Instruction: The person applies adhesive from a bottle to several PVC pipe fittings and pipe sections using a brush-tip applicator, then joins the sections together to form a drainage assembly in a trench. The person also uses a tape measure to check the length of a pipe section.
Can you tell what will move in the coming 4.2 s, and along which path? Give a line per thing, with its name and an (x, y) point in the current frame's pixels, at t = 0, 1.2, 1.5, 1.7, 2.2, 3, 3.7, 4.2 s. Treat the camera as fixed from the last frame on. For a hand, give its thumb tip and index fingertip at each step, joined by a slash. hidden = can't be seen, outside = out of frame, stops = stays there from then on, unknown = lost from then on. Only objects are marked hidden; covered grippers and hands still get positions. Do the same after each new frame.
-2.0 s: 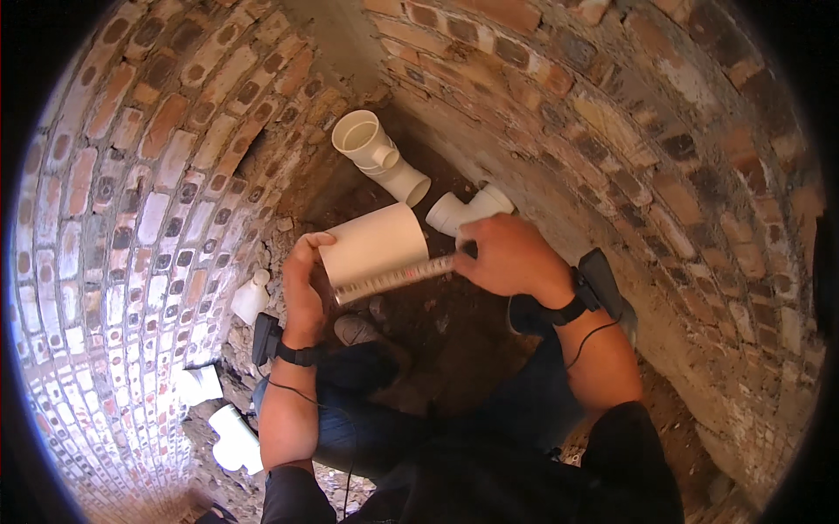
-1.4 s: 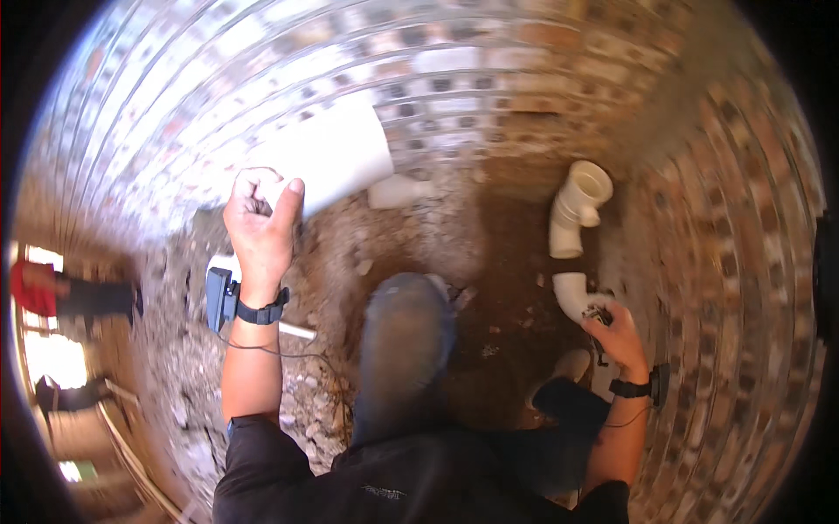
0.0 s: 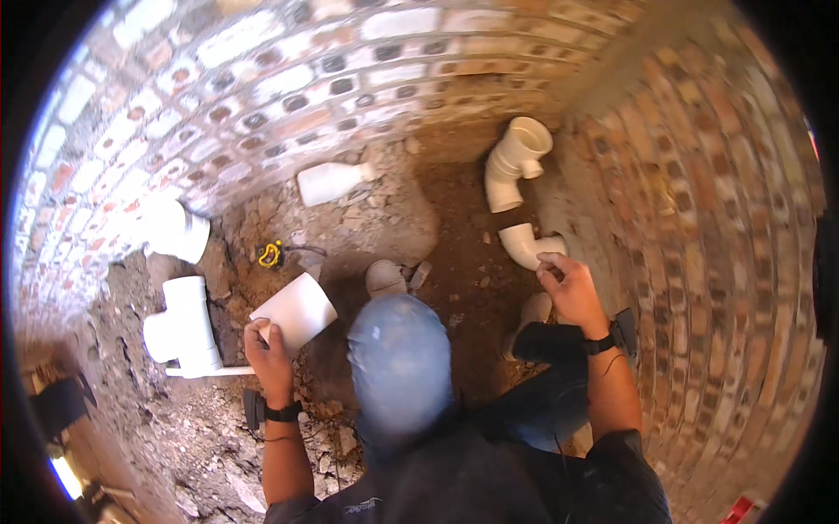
short white PVC pipe section: (295, 313) (351, 270) (334, 283) (331, 291) (333, 298) (369, 281) (385, 271) (367, 266)
white PVC elbow and tee assembly: (514, 162) (514, 162) (514, 162) (514, 162) (514, 162) (510, 160) (549, 212) (494, 253)
left hand: (273, 325)/(268, 320) (317, 260)/(321, 257) (299, 275)/(304, 270) (295, 280)/(299, 276) (300, 291)/(299, 288) (344, 274)/(341, 272) (360, 259)/(358, 258) (341, 256)/(341, 252)
right hand: (542, 270)/(540, 255) (562, 299)/(562, 287) (556, 310)/(558, 297) (555, 312)/(556, 299) (543, 291)/(542, 277) (526, 161)/(528, 153) (611, 211)/(604, 215) (556, 276)/(545, 275)

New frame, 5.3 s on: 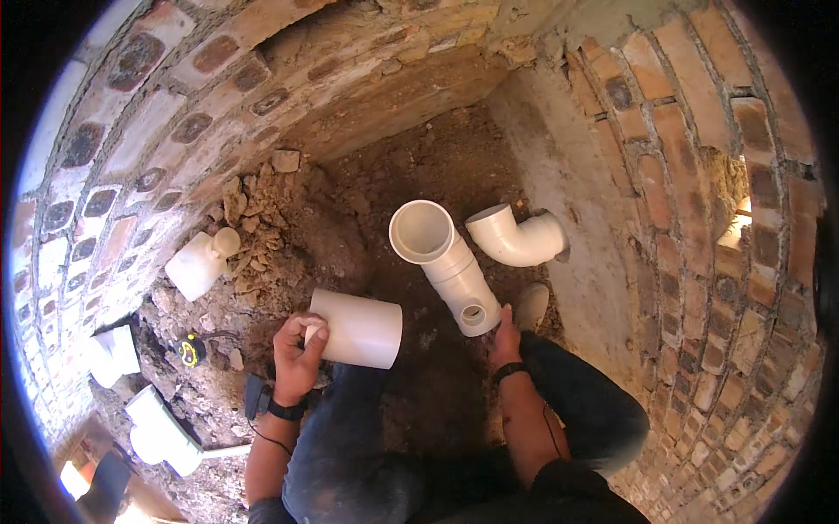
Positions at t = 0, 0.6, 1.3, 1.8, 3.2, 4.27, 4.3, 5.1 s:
short white PVC pipe section: (355, 329) (290, 349) (278, 337) (272, 321) (246, 313) (241, 307) (239, 306) (266, 334)
white PVC elbow and tee assembly: (447, 267) (380, 319) stops
adhesive bottle cap with brush applicator: (227, 241) (227, 241) (221, 246) (242, 220) (257, 251) (315, 333) (323, 334) (331, 267)
left hand: (326, 328)/(322, 324) (263, 362)/(254, 343) (261, 364)/(273, 349) (257, 352)/(267, 339) (229, 347)/(239, 329) (217, 344)/(225, 317) (216, 344)/(222, 317) (246, 377)/(259, 361)
right hand: (507, 303)/(490, 308) (315, 263)/(308, 232) (234, 250)/(220, 221) (244, 215)/(251, 200) (273, 246)/(267, 208) (345, 342)/(326, 304) (350, 344)/(334, 305) (354, 263)/(339, 219)

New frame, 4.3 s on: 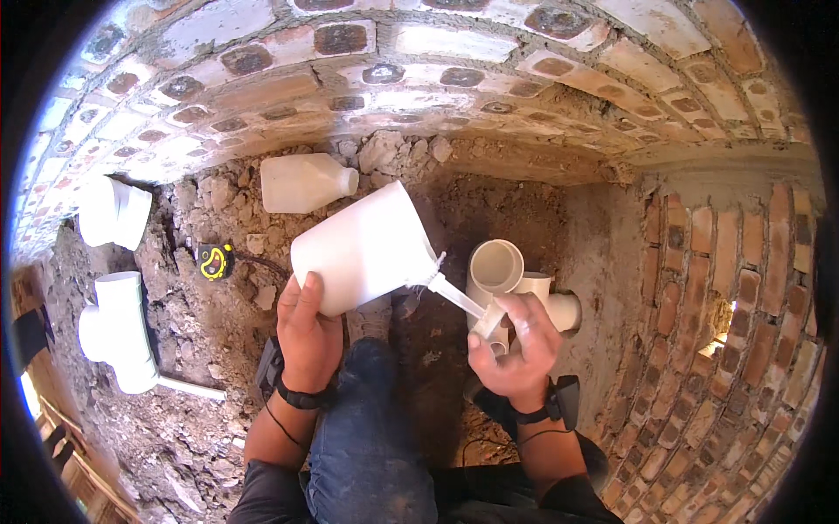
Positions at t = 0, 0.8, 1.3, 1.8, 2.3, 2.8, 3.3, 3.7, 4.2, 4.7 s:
short white PVC pipe section: (362, 248) (388, 288) (375, 291) (310, 294) (311, 293) (315, 295) (316, 285) (333, 264) (351, 257) (361, 255)
adhesive bottle cap with brush applicator: (475, 310) (513, 263) (483, 247) (396, 205) (386, 177) (360, 183) (366, 187) (395, 186) (453, 246) (466, 280)
left hand: (310, 271)/(327, 247) (343, 322)/(354, 311) (352, 352)/(352, 334) (284, 338)/(298, 324) (283, 335)/(294, 325) (289, 333)/(299, 324) (290, 324)/(300, 314) (307, 301)/(315, 289) (325, 298)/(329, 287) (345, 309)/(344, 297)
right hand: (479, 329)/(498, 292) (528, 269)/(524, 232) (497, 258)/(498, 222) (420, 198)/(406, 205) (392, 180)/(398, 163) (366, 193)/(360, 161) (368, 197)/(370, 169) (402, 181)/(406, 174) (459, 253)/(469, 219) (474, 295)/(487, 255)

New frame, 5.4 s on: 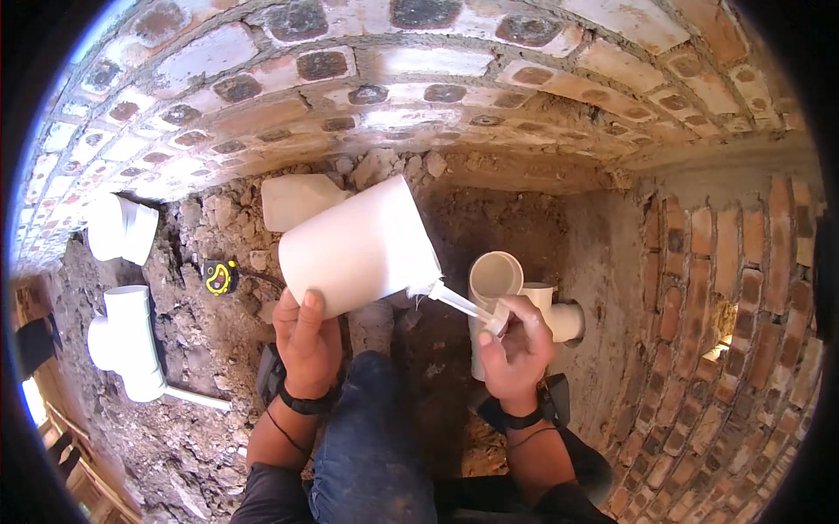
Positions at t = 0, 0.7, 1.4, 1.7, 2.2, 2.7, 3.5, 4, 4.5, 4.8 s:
short white PVC pipe section: (359, 248) (409, 304) (400, 259) (391, 242) (427, 289) (291, 291) (258, 285) (263, 279) (279, 278) (280, 280)
adhesive bottle cap with brush applicator: (481, 313) (503, 249) (508, 247) (488, 309) (520, 270) (421, 221) (367, 205) (411, 213) (515, 294) (500, 286)
left hand: (308, 292)/(322, 258) (362, 351)/(364, 340) (382, 318)/(379, 302) (352, 278)/(364, 260) (372, 308)/(390, 294) (265, 343)/(278, 323) (220, 343)/(226, 313) (227, 337)/(226, 304) (240, 334)/(244, 300) (239, 336)/(244, 303)
right hand: (480, 328)/(500, 295) (528, 252)/(515, 230) (511, 265)/(525, 227) (493, 328)/(514, 296) (534, 269)/(526, 251) (444, 220)/(436, 211) (364, 212)/(365, 201) (433, 202)/(421, 202) (512, 297)/(526, 278) (489, 285)/(503, 266)

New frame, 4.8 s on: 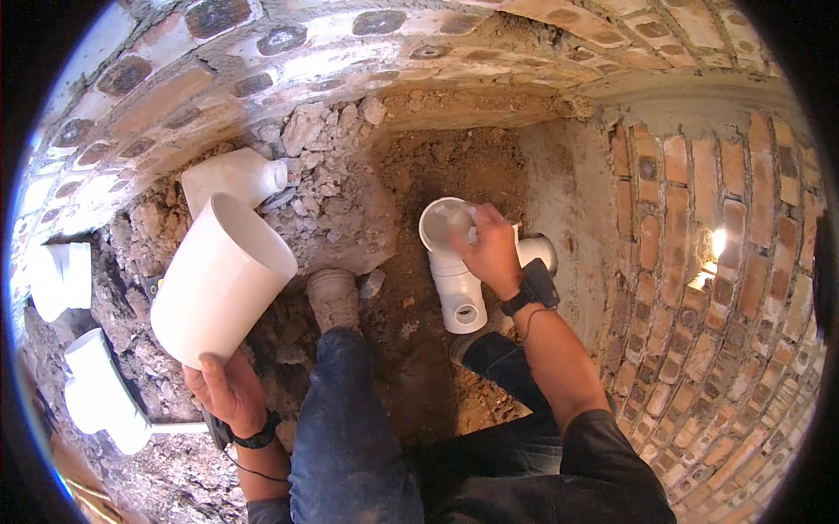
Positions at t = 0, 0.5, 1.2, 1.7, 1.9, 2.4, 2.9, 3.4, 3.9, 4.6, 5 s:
short white PVC pipe section: (223, 282) (234, 277) (243, 272) (243, 268) (253, 269) (261, 267) (267, 266) (263, 267) (200, 288) (173, 298) (182, 293)
adhesive bottle cap with brush applicator: (464, 232) (479, 241) (497, 243) (507, 213) (518, 227) (513, 225) (512, 214) (512, 200) (490, 190) (328, 178) (292, 172)
left hand: (197, 359)/(192, 319) (206, 354)/(205, 316) (211, 350)/(210, 310) (212, 349)/(208, 309) (220, 349)/(217, 306) (223, 348)/(221, 307) (230, 345)/(230, 307) (227, 345)/(226, 306) (182, 378)/(165, 337) (161, 383)/(149, 343) (169, 380)/(157, 340)
right hand: (452, 233)/(464, 210) (472, 252)/(481, 236) (494, 251)/(502, 233) (511, 217)/(509, 194) (524, 236)/(512, 219) (525, 237)/(512, 219) (509, 222)/(522, 207) (515, 197)/(511, 191) (507, 191)/(501, 172) (334, 165)/(337, 176) (294, 187)/(291, 148)

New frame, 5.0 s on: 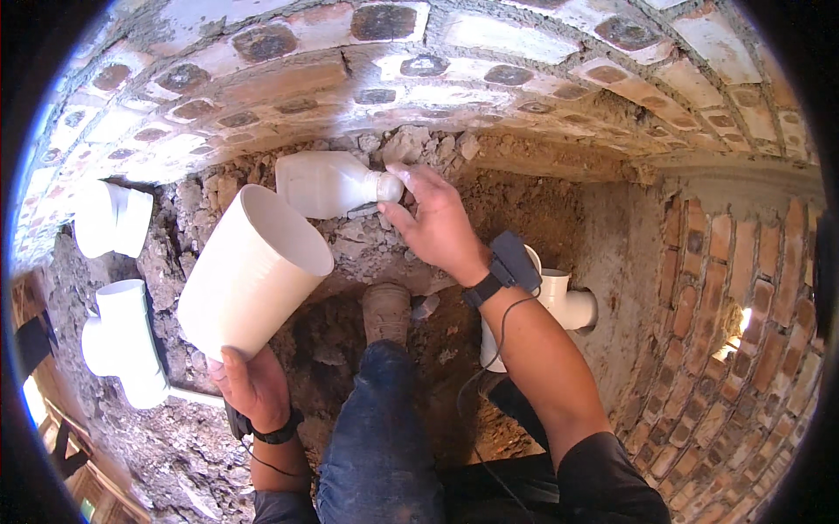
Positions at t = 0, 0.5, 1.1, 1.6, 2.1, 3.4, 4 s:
short white PVC pipe section: (254, 272) (265, 271) (271, 275) (309, 271) (315, 269) (322, 271) (329, 274)
adhesive bottle cap with brush applicator: (389, 187) (407, 186) (506, 236) (527, 291) (519, 265) (519, 277) (547, 286)
left hand: (219, 353)/(214, 311) (230, 349)/(224, 308) (227, 344)/(225, 303) (258, 345)/(252, 299) (261, 346)/(257, 298) (270, 347)/(268, 303) (276, 343)/(278, 300)
right hand: (389, 202)/(393, 164) (408, 191)/(414, 169) (534, 230)/(513, 226) (526, 295)/(536, 282) (512, 267)/(528, 252) (509, 297)/(519, 288) (543, 290)/(559, 279)

